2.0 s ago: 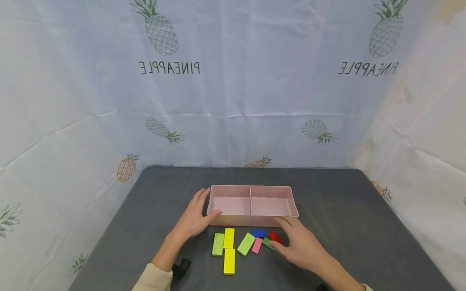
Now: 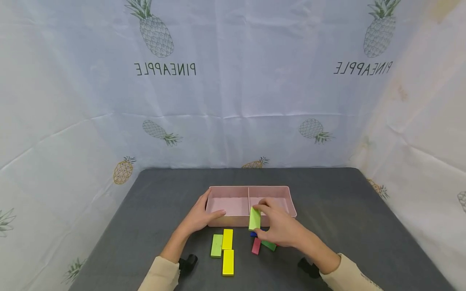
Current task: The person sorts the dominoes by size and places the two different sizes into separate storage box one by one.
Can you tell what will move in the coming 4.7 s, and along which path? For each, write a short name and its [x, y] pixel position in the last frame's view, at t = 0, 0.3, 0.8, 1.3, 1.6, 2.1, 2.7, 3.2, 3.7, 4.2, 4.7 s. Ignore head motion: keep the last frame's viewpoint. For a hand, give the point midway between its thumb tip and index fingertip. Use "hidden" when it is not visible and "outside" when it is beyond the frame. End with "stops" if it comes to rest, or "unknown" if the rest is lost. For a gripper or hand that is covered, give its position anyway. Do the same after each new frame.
large light green domino: [255, 219] [258, 203] [259, 199] [258, 204] [255, 207] stops
right hand: [254, 222] [258, 206] [258, 202] [256, 207] [254, 206] [256, 200] [252, 204] [245, 219] [234, 241] [226, 265] [221, 275]

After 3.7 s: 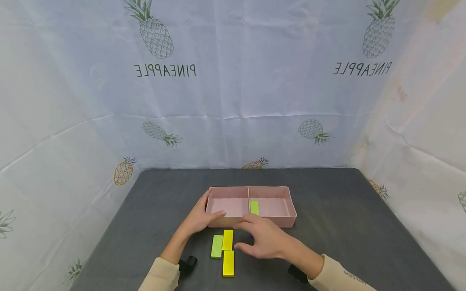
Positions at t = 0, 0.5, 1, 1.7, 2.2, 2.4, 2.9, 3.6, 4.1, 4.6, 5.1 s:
large yellow domino: [228, 264] [228, 264] [228, 264] [228, 265] [229, 268] [229, 270] [232, 266] [244, 234] [252, 214] [261, 200] [264, 200]
right hand: [234, 241] [227, 265] [221, 276] [224, 276] [224, 279] [224, 281] [227, 275] [239, 241] [248, 220] [257, 205] [261, 205]

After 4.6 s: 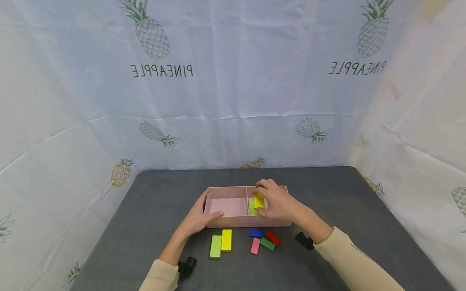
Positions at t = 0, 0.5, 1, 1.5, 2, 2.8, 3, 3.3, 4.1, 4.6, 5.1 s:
large yellow domino: [226, 240] [226, 240] [226, 240] [226, 240] [226, 240] [226, 240] [226, 240] [226, 240] [226, 242] [228, 249] [231, 252]
right hand: [255, 205] [259, 205] [258, 210] [255, 210] [252, 204] [238, 220] [235, 226] [230, 236] [222, 252] [223, 258] [226, 262]

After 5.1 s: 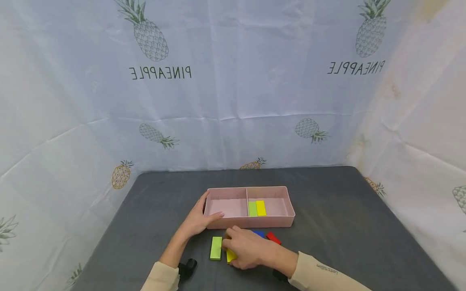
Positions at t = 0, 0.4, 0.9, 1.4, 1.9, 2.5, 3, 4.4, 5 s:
large yellow domino: [231, 253] [236, 255] [245, 242] [254, 217] [263, 201] [267, 202] [269, 205] hidden [269, 207]
right hand: [226, 263] [231, 264] [240, 249] [250, 224] [260, 207] [264, 209] [266, 213] [244, 212] [230, 232]

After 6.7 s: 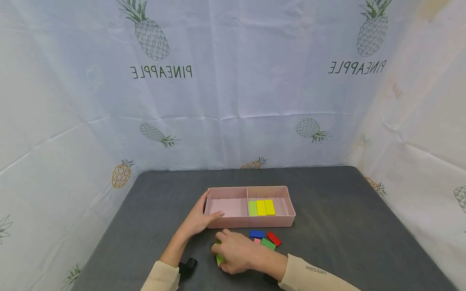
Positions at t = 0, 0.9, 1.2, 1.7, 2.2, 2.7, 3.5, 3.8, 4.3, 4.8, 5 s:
large light green domino: [220, 255] [237, 252] [241, 242] [253, 221] [265, 204] [273, 198] [277, 204] [277, 205] [280, 208] stops
right hand: [215, 267] [232, 262] [237, 252] [249, 230] [262, 210] [270, 204] [275, 211] [275, 208] [275, 204] [282, 201] [286, 200]

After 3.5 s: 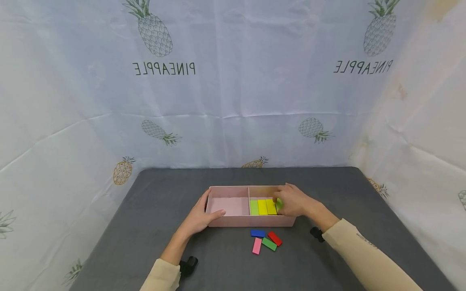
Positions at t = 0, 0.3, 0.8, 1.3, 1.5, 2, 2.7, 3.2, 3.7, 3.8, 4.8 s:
left hand: [216, 201] [216, 201] [216, 201] [216, 201] [217, 201] [216, 200] [217, 198] [240, 216] [259, 246] [260, 248] [256, 257]
right hand: [277, 211] [277, 208] [278, 204] [284, 201] [288, 200] [287, 201] stops

